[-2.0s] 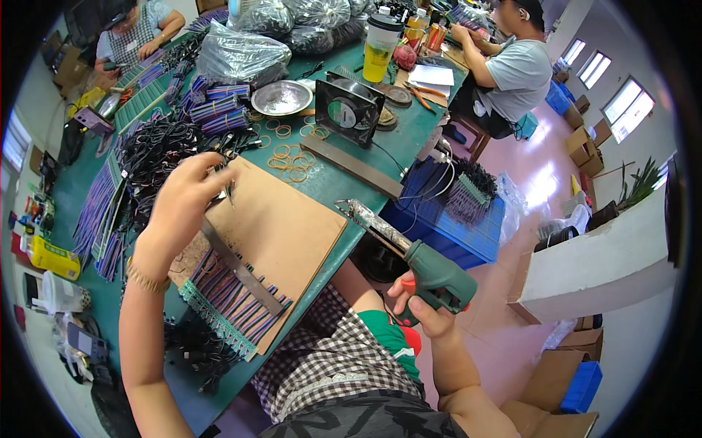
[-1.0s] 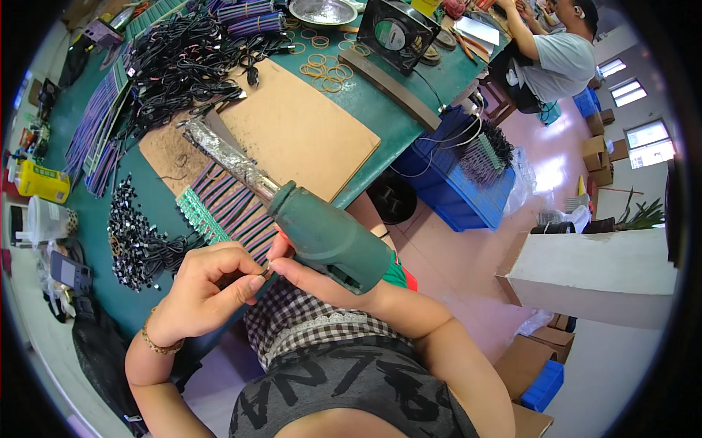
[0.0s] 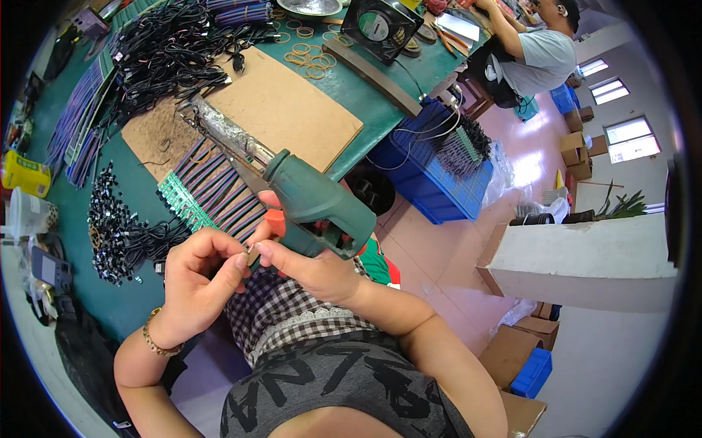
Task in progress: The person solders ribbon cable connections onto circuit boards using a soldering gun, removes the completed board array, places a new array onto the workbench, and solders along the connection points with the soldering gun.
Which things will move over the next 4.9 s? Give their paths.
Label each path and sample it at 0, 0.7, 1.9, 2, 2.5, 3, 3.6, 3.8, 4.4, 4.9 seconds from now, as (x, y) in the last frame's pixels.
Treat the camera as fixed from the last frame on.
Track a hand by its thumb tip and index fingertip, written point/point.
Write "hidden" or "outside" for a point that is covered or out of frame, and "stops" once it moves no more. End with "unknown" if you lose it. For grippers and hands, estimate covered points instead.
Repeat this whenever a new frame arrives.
green soldering gun: (297, 186) (290, 195) (293, 242) (291, 244) (303, 246) (293, 251) (311, 234) (302, 242) (294, 250) (302, 247)
coiled black USB cable: (216, 268) (215, 272) (162, 224) (163, 222) (166, 221) (167, 222) (170, 226) (174, 227) (169, 225) (168, 223)
left hand: (245, 256)/(241, 256) (243, 259)/(237, 264) (174, 215)/(172, 216) stops
right hand: (260, 248)/(264, 189) (263, 250)/(261, 206) (292, 284)/(282, 260) (293, 284)/(283, 263) (298, 293)/(281, 257) (294, 297)/(282, 270) (297, 281)/(285, 249) (294, 282)/(278, 251) (293, 291)/(282, 267) (296, 286)/(286, 262)

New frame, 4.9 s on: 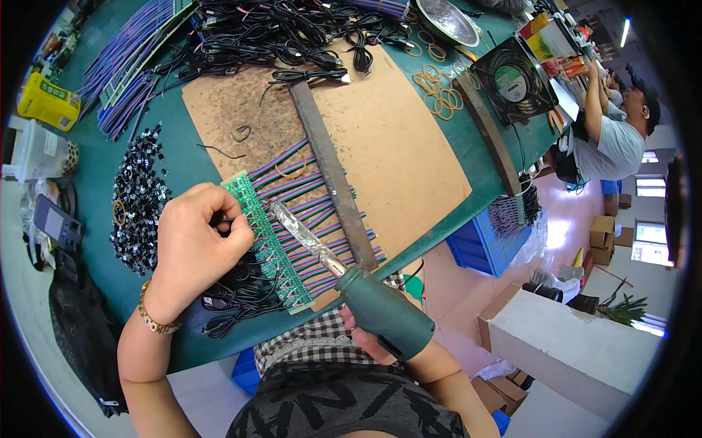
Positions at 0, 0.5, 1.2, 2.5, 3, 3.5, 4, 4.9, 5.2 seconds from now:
green soldering gun: (365, 292) (376, 288) (442, 270) (392, 229) (413, 254) (393, 257) (395, 251) (391, 258) (401, 253)
coiled black USB cable: (220, 224) (223, 224) (202, 231) (202, 231) (202, 231) (202, 231) (202, 231) (202, 231) hidden
coiled black USB cable: hidden hidden (283, 37) (267, 302) (275, 306) (282, 310) (278, 304) (292, 310) (237, 260)
left hand: (235, 219)/(228, 224) (234, 217)/(227, 222) (266, 16)/(271, 12) (292, 298)/(290, 297) (299, 305)/(302, 308) (314, 304)/(305, 307) (311, 299)/(303, 298) (314, 304)/(308, 306) (244, 238)/(250, 234)
right hand: (349, 330)/(344, 301) (355, 324)/(354, 302) (414, 316)/(407, 276) (336, 297)/(351, 236) (344, 286)/(366, 245) (335, 302)/(352, 249) (328, 297)/(351, 236) (329, 301)/(347, 267) (339, 302)/(356, 263)

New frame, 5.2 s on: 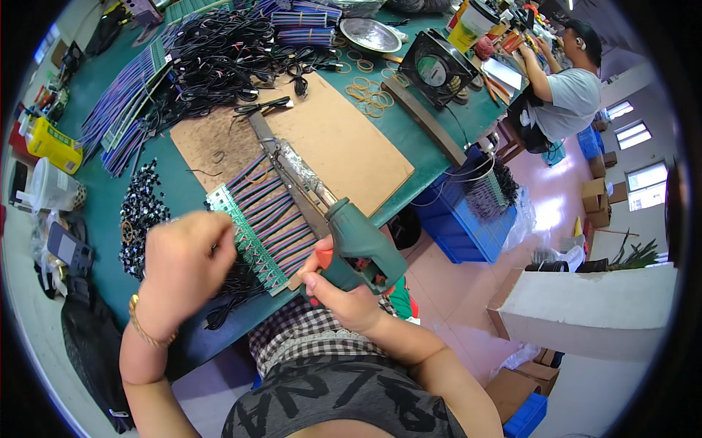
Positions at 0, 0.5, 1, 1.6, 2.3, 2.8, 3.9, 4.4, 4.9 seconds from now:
green soldering gun: (351, 228) (329, 259) (314, 273) (328, 270) (311, 265) (342, 270) (325, 264) (334, 267) (336, 268)
coiled black USB cable: (217, 250) (198, 214) (194, 209) stops
left hand: (221, 233)/(224, 227) (215, 220)/(209, 219) stops
right hand: (308, 280)/(314, 243) (316, 297)/(313, 275) (312, 307)/(301, 283) (316, 303)/(316, 295) (308, 299)/(301, 278) (322, 304)/(322, 292) (314, 305)/(308, 285) (321, 305)/(316, 284) (322, 305)/(318, 286)

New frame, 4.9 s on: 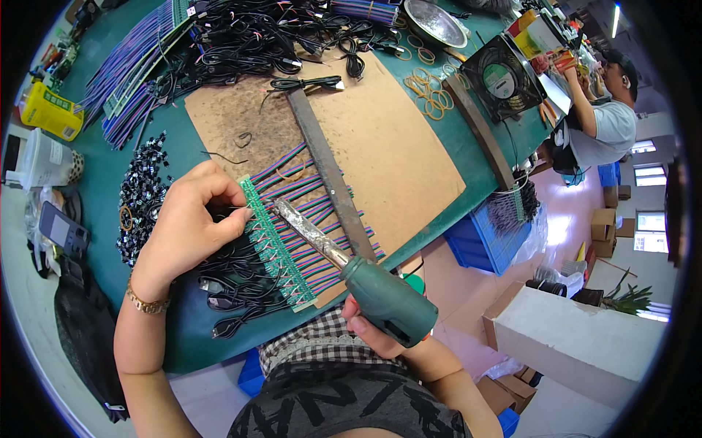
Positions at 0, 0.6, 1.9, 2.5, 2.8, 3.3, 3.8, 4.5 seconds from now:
green soldering gun: (370, 284) (354, 286) (424, 255) (455, 259) (461, 251) (438, 223) (414, 214) (423, 221)
coiled black USB cable: (219, 211) (221, 209) (227, 209) (201, 229) stops
coiled black USB cable: (305, 84) (305, 84) (305, 84) (291, 78) (195, 113) (227, 170) (296, 285) (295, 289)
left hand: (240, 213)/(232, 207) (244, 215)/(231, 209) (245, 216)/(232, 208) (259, 79)/(255, 70) (167, 106)/(156, 118) (239, 162)/(238, 132) (319, 287)/(307, 276) (327, 281)/(315, 281)
right hand: (349, 320)/(349, 301) (340, 325)/(335, 298) (393, 296)/(393, 266) (421, 294)/(430, 270) (428, 286)/(432, 260) (393, 282)/(389, 235) (342, 271)/(367, 222) (355, 268)/(381, 225)

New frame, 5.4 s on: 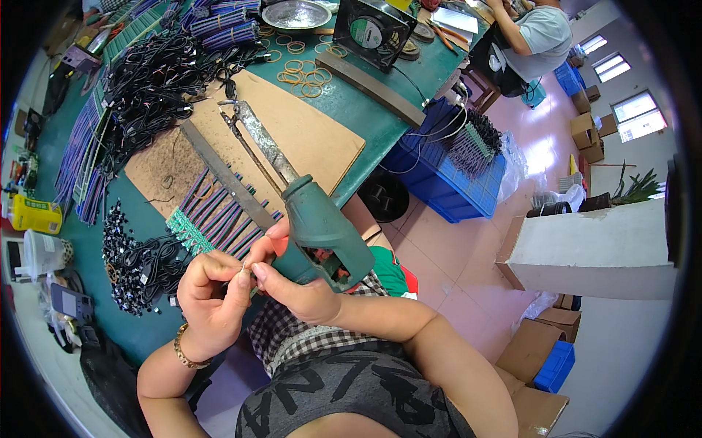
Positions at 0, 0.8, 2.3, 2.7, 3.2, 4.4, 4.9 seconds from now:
green soldering gun: (311, 212) (288, 201) (281, 268) (277, 270) (294, 253) (279, 268) (291, 251)
coiled black USB cable: (220, 290) (225, 288) (160, 239) (162, 237) (161, 238) (173, 244) (172, 243)
left hand: (246, 275)/(233, 280) (247, 273)/(237, 274) (177, 237)/(171, 237) (177, 236)/(171, 236) (176, 235)/(171, 237) (181, 238)/(171, 243) (180, 236)/(170, 243)
right hand: (255, 271)/(265, 228) (251, 267)/(253, 220) (285, 301)/(272, 286) (283, 313)/(268, 293) (293, 301)/(280, 283) (289, 317)/(273, 294) (287, 301)/(272, 278)

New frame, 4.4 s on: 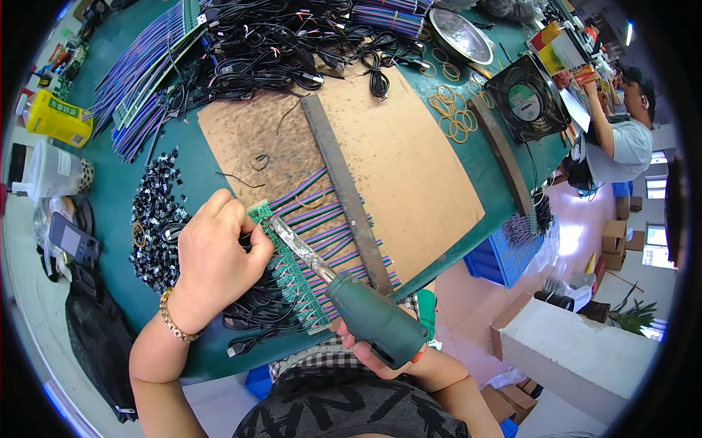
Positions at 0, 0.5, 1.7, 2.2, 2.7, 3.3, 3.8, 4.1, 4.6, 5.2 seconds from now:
green soldering gun: (354, 301) (385, 299) (442, 289) (452, 285) (413, 283) (390, 287) (378, 291) (367, 296) (354, 295) (365, 294)
coiled black USB cable: (246, 241) (245, 240) (209, 258) (209, 258) hidden hidden hidden hidden hidden hidden
coiled black USB cable: hidden hidden (279, 19) outside (202, 199) (232, 225) (225, 219) stops
left hand: (251, 229)/(240, 236) (250, 226)/(238, 233) (273, 14)/(280, 4) unknown
right hand: (345, 350)/(341, 327) (365, 347)/(352, 316) (425, 338)/(404, 293) (436, 334)/(415, 290) (394, 334)/(379, 289) (369, 339)/(355, 302) (363, 344)/(349, 300) (350, 345)/(344, 313) (344, 345)/(339, 317) (347, 348)/(340, 318)

